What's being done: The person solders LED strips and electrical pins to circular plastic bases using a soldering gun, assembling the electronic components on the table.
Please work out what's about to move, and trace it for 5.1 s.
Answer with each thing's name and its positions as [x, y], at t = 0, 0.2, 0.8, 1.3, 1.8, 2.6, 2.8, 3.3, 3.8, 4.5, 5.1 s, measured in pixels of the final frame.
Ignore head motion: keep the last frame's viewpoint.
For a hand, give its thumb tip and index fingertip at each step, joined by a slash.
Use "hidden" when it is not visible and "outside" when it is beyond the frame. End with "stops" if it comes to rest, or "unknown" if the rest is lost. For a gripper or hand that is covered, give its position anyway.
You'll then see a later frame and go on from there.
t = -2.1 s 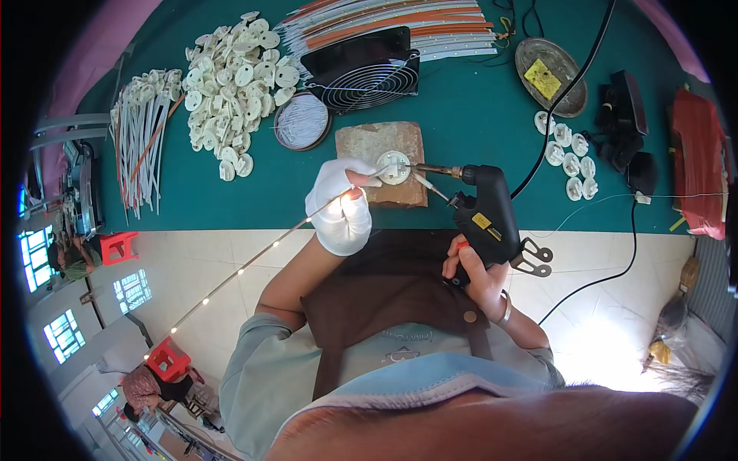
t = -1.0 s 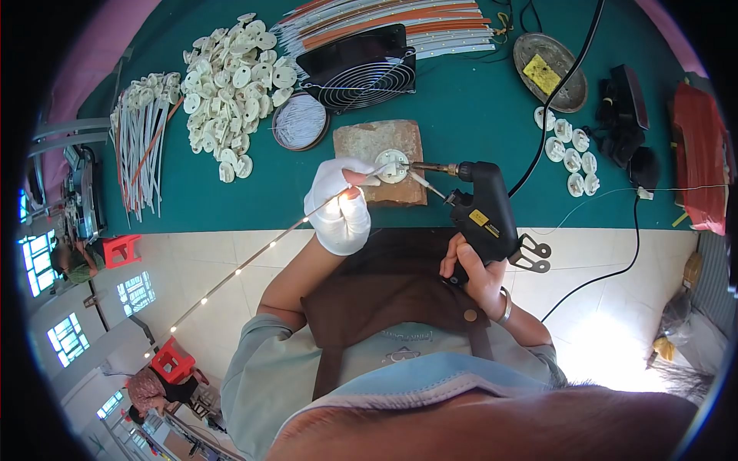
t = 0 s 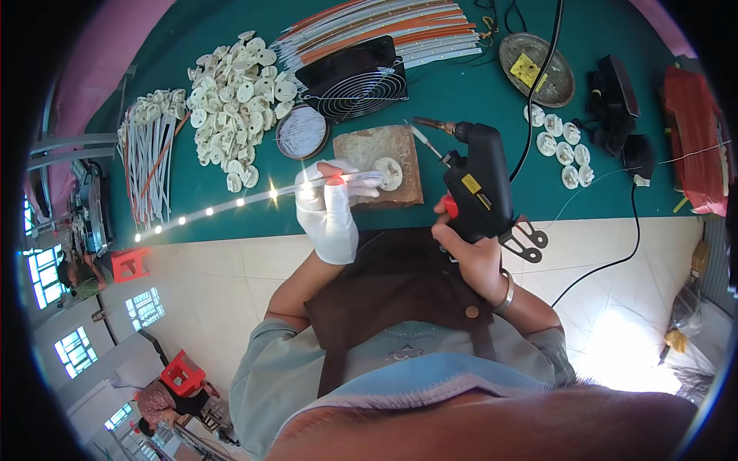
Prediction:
black soldering gun: [480, 179] [465, 167] [476, 183] [471, 203] [478, 188] [481, 195] [481, 196] [480, 197] [560, 243] [513, 204] [462, 194]
white LED strip: [259, 197] [272, 193] [292, 202] [132, 166] [144, 166] hidden hidden hidden hidden hidden hidden
round white plastic base: [387, 174] [404, 201] [407, 222] [170, 100] hidden hidden hidden hidden hidden hidden hidden
round white plastic base: hidden hidden hidden hidden hidden [367, 187] [365, 189] [371, 186] [448, 154] [528, 125] [528, 125]
left hand: [334, 180]/[334, 168] [338, 195]/[340, 180] [349, 209]/[355, 202] [161, 114]/[160, 121] [182, 140]/[182, 139] [351, 199]/[355, 194] [338, 204]/[337, 194] [368, 201]/[367, 184] [471, 149]/[470, 143] [272, 159]/[264, 149] [267, 157]/[246, 137]
right hand: [436, 229]/[443, 199] [413, 222]/[421, 191] [419, 231]/[431, 200] [433, 242]/[438, 216] [443, 231]/[450, 204] [448, 238]/[449, 215] [447, 236]/[449, 221] [446, 239]/[448, 220] [497, 274]/[510, 235] [463, 247]/[470, 213] [430, 240]/[430, 224]

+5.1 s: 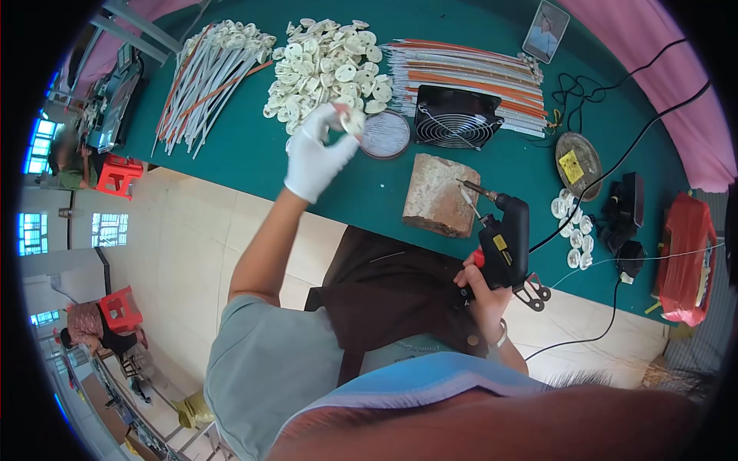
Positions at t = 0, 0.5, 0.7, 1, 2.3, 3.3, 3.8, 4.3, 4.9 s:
black soldering gun: [506, 240] [520, 243] [518, 242] [520, 237] [525, 243] [517, 242] [514, 249] [509, 259] [512, 258]
round white plastic base: [352, 121] [451, 194] [452, 195] [453, 195] [443, 201] stops
left hand: [357, 139]/[347, 113] [429, 207]/[435, 192] [435, 204]/[442, 200] [438, 205]/[445, 201] [451, 201]/[434, 184] [390, 138]/[394, 130] [427, 183]/[429, 179] [432, 204]/[434, 197] [438, 205]/[447, 203]
right hand: [469, 268]/[472, 256] [481, 267]/[487, 254] [480, 267]/[490, 247] [484, 261]/[490, 248] [488, 269]/[497, 249] [481, 267]/[489, 248] [478, 275]/[482, 262] [476, 282]/[478, 272] [477, 281]/[480, 271]

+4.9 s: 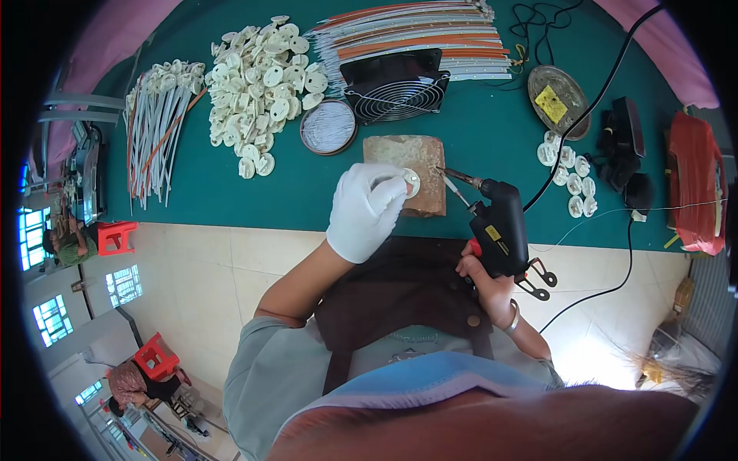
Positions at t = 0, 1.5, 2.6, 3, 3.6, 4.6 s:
black soldering gun: [500, 227] [480, 240] [479, 237] [479, 239] [478, 239] hidden
right hand: [465, 261]/[466, 249] [452, 268]/[468, 246] stops

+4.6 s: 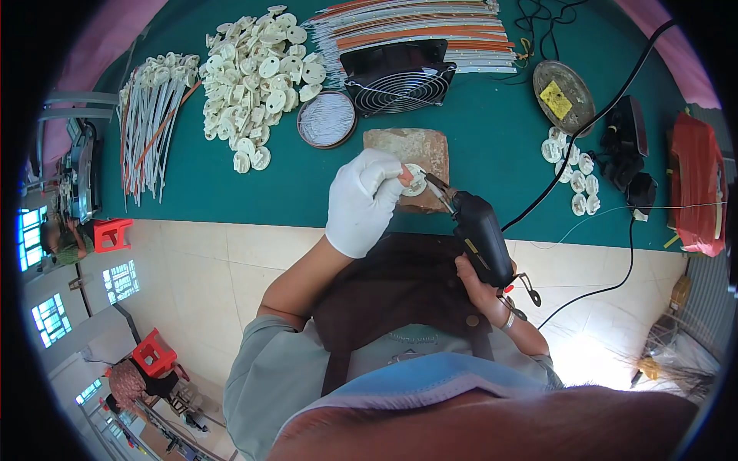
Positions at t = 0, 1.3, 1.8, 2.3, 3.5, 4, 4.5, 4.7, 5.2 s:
black soldering gun: hidden [481, 236] [481, 236] [482, 236] [490, 234] [498, 229] [499, 227] [499, 225] [497, 219]
left hand: [404, 176]/[401, 176] [404, 176]/[401, 176] [404, 178]/[401, 177] [403, 176]/[401, 177] [404, 175]/[402, 175] [394, 166]/[398, 157] [390, 172]/[390, 162] [393, 174]/[394, 168] [398, 172]/[404, 167]

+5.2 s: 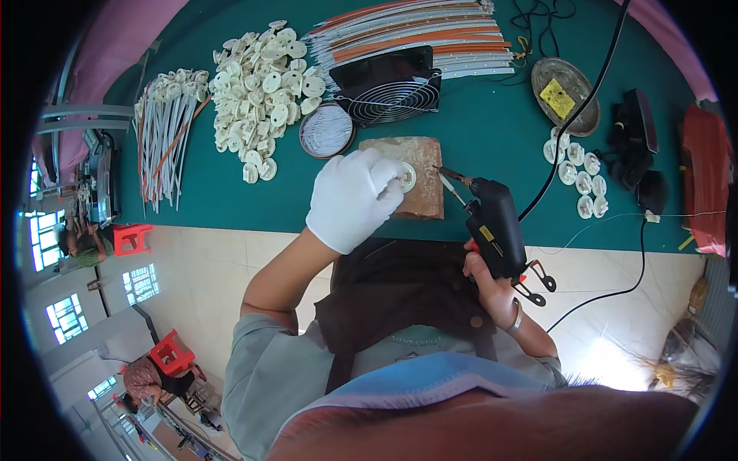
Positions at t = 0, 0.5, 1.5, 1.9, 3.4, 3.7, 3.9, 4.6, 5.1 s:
black soldering gun: [495, 225] [495, 225] [484, 219] [482, 220] [491, 210] [490, 211] [490, 210] [498, 212] [510, 209]
left hand: [389, 180]/[393, 176] [393, 184]/[399, 177] [398, 180]/[394, 180] [398, 179]/[395, 178] [404, 180]/[397, 177] [403, 179]/[397, 177] [402, 179]/[396, 178] [402, 179]/[396, 178] [309, 64]/[309, 61]
right hand: [466, 258]/[467, 244] [469, 258]/[469, 247] [460, 255]/[462, 250] [458, 256]/[460, 252] [470, 248]/[466, 249] [469, 249]/[466, 253] [470, 249]/[466, 254] [478, 249]/[468, 235] [488, 245]/[477, 228]

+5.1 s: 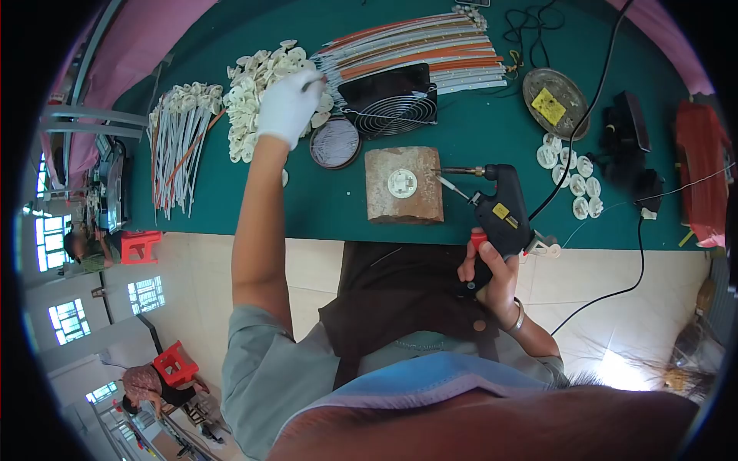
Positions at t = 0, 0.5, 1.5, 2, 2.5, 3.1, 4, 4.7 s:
black soldering gun: [505, 210] [504, 219] [497, 216] [497, 221] [477, 248] stops
white LED strip with orange back: hidden hidden [279, 130] [268, 200] [276, 210] [275, 206] [275, 205] hidden
left hand: [319, 81]/[319, 78] [349, 58]/[348, 56] [313, 156]/[319, 148] [351, 187]/[359, 182] [361, 192]/[367, 186] stops
right hand: [486, 244]/[476, 230] [481, 254]/[476, 238] [473, 250]/[470, 231] [469, 258]/[468, 238] [450, 275]/[460, 256] stops

